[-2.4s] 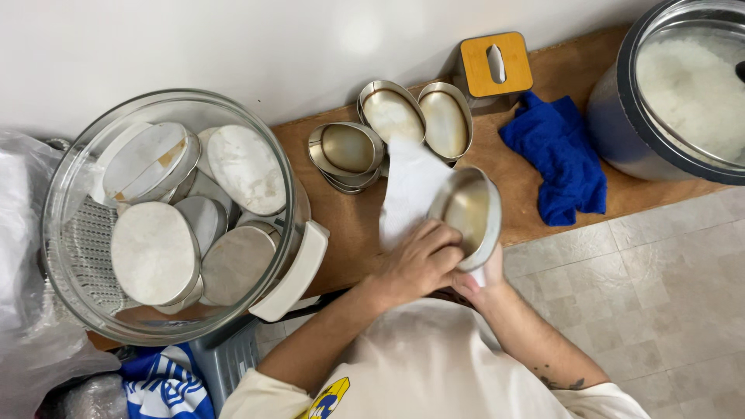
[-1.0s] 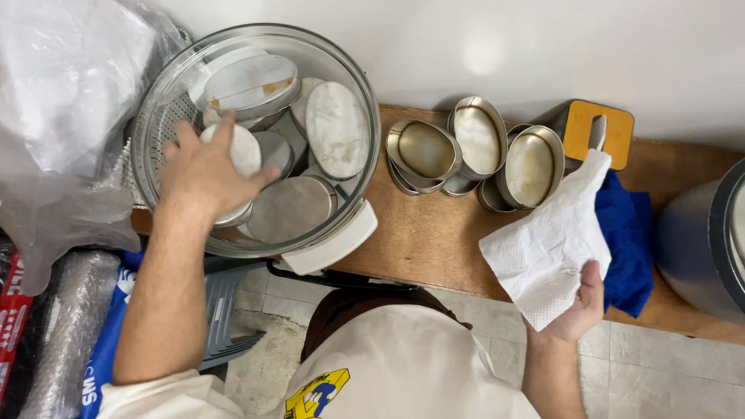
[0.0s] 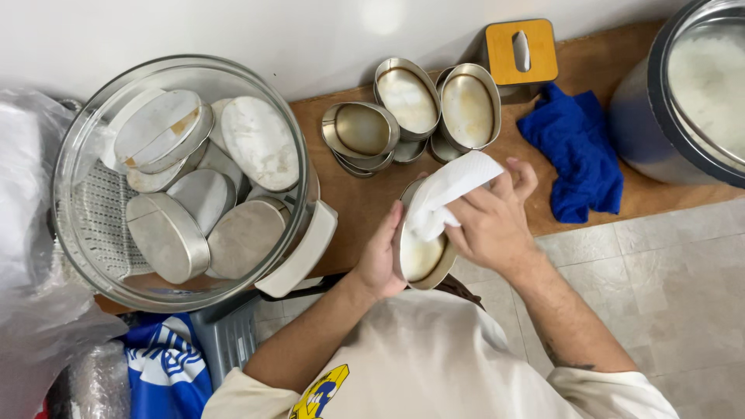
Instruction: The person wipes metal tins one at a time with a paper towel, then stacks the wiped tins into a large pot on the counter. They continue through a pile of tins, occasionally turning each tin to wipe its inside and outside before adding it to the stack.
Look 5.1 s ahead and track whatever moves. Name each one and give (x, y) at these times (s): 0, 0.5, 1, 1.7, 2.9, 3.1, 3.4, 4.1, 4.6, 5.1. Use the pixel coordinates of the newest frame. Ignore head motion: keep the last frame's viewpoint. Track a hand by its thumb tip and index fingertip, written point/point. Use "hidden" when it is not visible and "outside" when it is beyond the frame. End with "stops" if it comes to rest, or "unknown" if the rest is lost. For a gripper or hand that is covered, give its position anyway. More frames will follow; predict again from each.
white paper towel: (448, 192) (449, 211) (555, 164) (484, 195) (469, 191) (460, 193) (472, 217) (447, 289) (459, 245) (503, 228)
oval metal tin: (423, 241) (413, 204) (434, 194) (433, 117) (428, 106) stops
oval metal tin: (247, 239) (247, 239) (247, 239) (247, 239) (212, 220) (257, 202) (438, 218) (396, 224) (441, 207) (433, 135)
left hand: (397, 201)/(423, 174) (409, 228)/(392, 168) (421, 217)/(410, 201) (466, 172)/(452, 157) (185, 202)/(184, 185) (233, 231)/(224, 208) (446, 267)/(452, 256) (324, 194)/(363, 184) (430, 222)/(442, 182) (461, 157)/(395, 110)
right hand: (448, 215)/(440, 199) (437, 257)/(424, 240) (533, 208)/(529, 192) (506, 215)/(475, 200) (515, 206)/(486, 189) (473, 249)/(454, 223) (470, 266)/(439, 215) (465, 249)/(433, 235) (456, 221)/(452, 207) (481, 207)/(491, 190)

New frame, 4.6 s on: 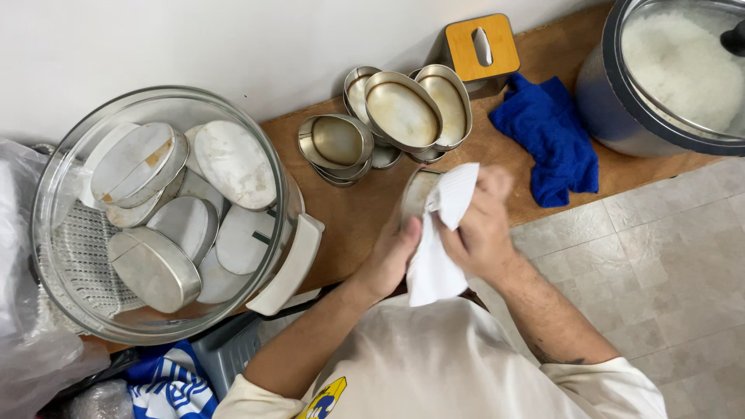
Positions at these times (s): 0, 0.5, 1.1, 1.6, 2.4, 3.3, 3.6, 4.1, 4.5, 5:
white paper towel: (440, 239) (484, 217) (434, 161) (457, 174) (451, 199) (448, 231) (385, 299) (415, 297) (454, 235) (508, 173)
oval metal tin: (420, 204) (403, 134) (385, 57) stops
oval tin with mottled white base: (235, 164) (235, 164) (235, 164) (234, 160) (416, 190) (416, 227) (359, 201) (382, 243) (419, 203) (417, 188)
oval metal tin: (154, 269) (154, 269) (154, 269) (154, 269) (154, 269) (154, 269) (154, 269) (154, 269) (154, 269) (153, 243)
left hand: (409, 219)/(419, 179) (431, 152)/(359, 113) (396, 171)/(375, 135) (237, 183)/(186, 149) (424, 236)/(417, 232) (414, 238)/(415, 175) (379, 240)/(352, 161) (380, 209)/(382, 190) (216, 223)/(164, 208) (204, 249)/(131, 219)
right hand: (434, 215)/(428, 202) (460, 199)/(468, 181) (444, 139)/(435, 133) (484, 144)/(472, 132) (442, 207)/(424, 197) (443, 217)/(436, 212) (407, 263)/(387, 259) (402, 285)/(407, 273) (438, 234)/(448, 214) (528, 152)/(520, 138)

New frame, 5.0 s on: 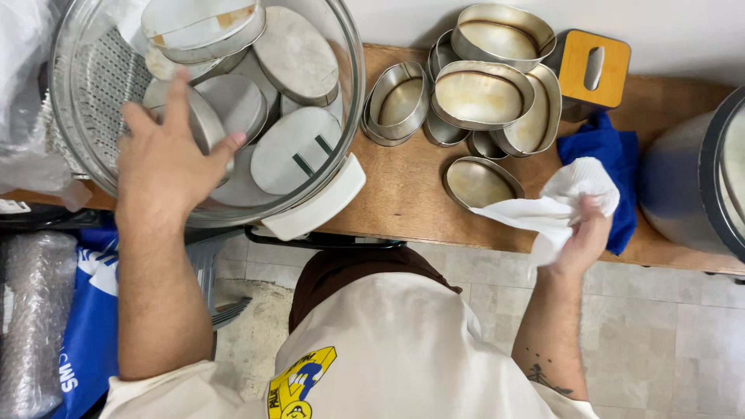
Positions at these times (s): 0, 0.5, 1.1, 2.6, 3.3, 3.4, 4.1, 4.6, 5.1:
white paper towel: (559, 207) (508, 208) (404, 269) hidden (509, 205) (509, 204) (424, 252) (438, 253) (567, 200)
oval metal tin: (186, 116) (175, 91) (439, 190) (466, 194) (399, 191) stops
oval tin with grey base: (233, 107) (233, 107) (233, 107) (233, 107) (235, 105) (235, 107) (451, 175) (457, 178) (475, 204)
left hand: (240, 147)/(175, 79) (231, 163)/(140, 61) (417, 211)/(424, 154) (458, 237)/(451, 217) (266, 146)/(222, 69) (263, 153)/(219, 63) (431, 199)/(438, 136) (439, 205)/(440, 142) (459, 221)/(444, 203)
right hand: (591, 197)/(588, 180) (515, 190)/(536, 163) (421, 280)/(414, 265) (451, 221)/(439, 208) (525, 208)/(511, 186) (522, 207)/(508, 185) (436, 240)/(431, 224) (439, 249)/(434, 232) (582, 209)/(562, 200)

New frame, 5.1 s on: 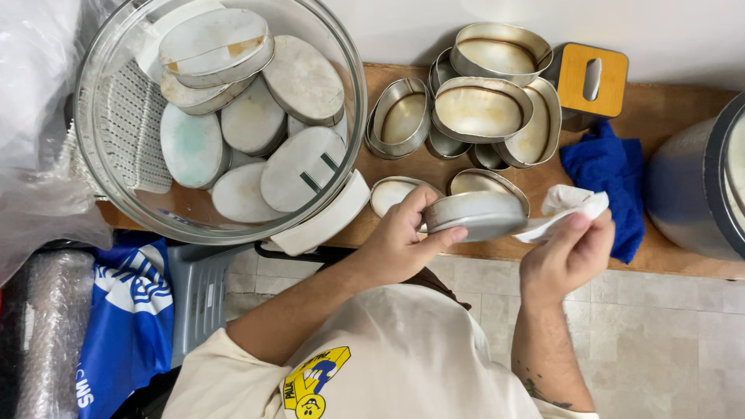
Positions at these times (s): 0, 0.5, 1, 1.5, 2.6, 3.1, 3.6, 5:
white paper towel: (567, 211) (518, 222) (485, 230) (502, 229) (465, 241) (472, 274) (502, 238) (559, 206)
oval tin with grey base: (476, 216) (480, 219) (422, 179) stops
oval tin with two green stripes: (303, 169) (303, 169) (303, 169) (314, 158) (487, 184) (460, 202) (476, 237) (554, 193)
left hand: (461, 234)/(445, 216) (486, 286)/(476, 256) (413, 227)/(447, 199) (324, 168)/(286, 131) (449, 222)/(448, 212) (433, 182)/(443, 167) (476, 235)/(490, 185) (263, 81)/(220, 18)
right hand: (582, 220)/(562, 211) (493, 227)/(475, 212) (496, 221)/(473, 214) (511, 225)/(493, 208) (467, 254)/(447, 239) (463, 266)/(471, 227) (496, 233)/(498, 221) (558, 211)/(554, 201)

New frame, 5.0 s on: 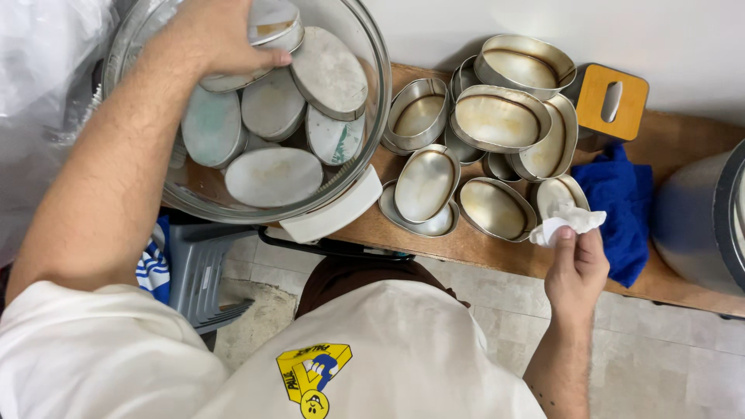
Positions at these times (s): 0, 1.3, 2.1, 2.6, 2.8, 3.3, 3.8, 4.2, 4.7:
white paper towel: (567, 223) (484, 279) (604, 229) (536, 219) (588, 264) (637, 280) (628, 274) (553, 218) (426, 233)
oval tin with brown tape marks: (258, 29) (499, 221) (515, 192) (565, 251) (548, 242) (606, 230) (581, 218) stops
oval metal tin: (328, 72) (328, 72) (328, 72) (328, 72) (328, 72) (335, 78) (339, 89) (302, 25) (440, 176)
left hand: (287, 69)/(252, 2) (469, 270)/(490, 172) (468, 204)/(465, 209) (511, 288)/(518, 259) (491, 270)/(503, 256) (305, 100)/(338, 56) (302, 133)/(358, 72) (285, 69)/outside (411, 172)/(442, 175)
right hand: (565, 228)/(562, 218) (483, 274)/(483, 235) (579, 232)/(596, 211) (606, 260)/(570, 220) (593, 276)/(562, 237) (621, 264)/(642, 251) (643, 277)/(656, 252) (567, 226)/(559, 208) (429, 254)/(428, 244)

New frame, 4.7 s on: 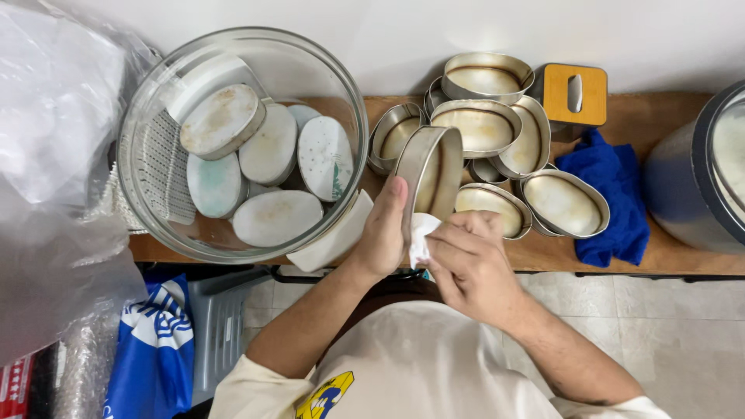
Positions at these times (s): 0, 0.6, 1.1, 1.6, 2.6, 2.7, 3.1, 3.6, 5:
white paper towel: (421, 239) (470, 264) (492, 231) (513, 198) (592, 233) (599, 228) (594, 223) (492, 212) (528, 274)
oval metal tin: (428, 186) (471, 210) (471, 233) (469, 227) (557, 193) stops
oval tin with rust-stained base: (222, 120) (222, 120) (222, 120) (222, 120) (222, 120) (222, 120) (230, 110) (270, 70) (505, 239)
left hand: (398, 186)/(430, 184) (461, 254)/(460, 174) (441, 191)/(453, 172) (448, 212)/(449, 230) (320, 169)/(316, 133) (280, 151)/(264, 103) (272, 140)/(219, 94) (300, 106)/(250, 32) (502, 305)/(494, 195)
right hand: (428, 257)/(424, 248) (458, 262)/(452, 250) (514, 269)/(504, 278) (479, 240)/(473, 211) (576, 217)/(588, 217) (580, 216)/(594, 214) (601, 229)/(601, 210) (519, 208)/(513, 203) (516, 289)/(503, 257)

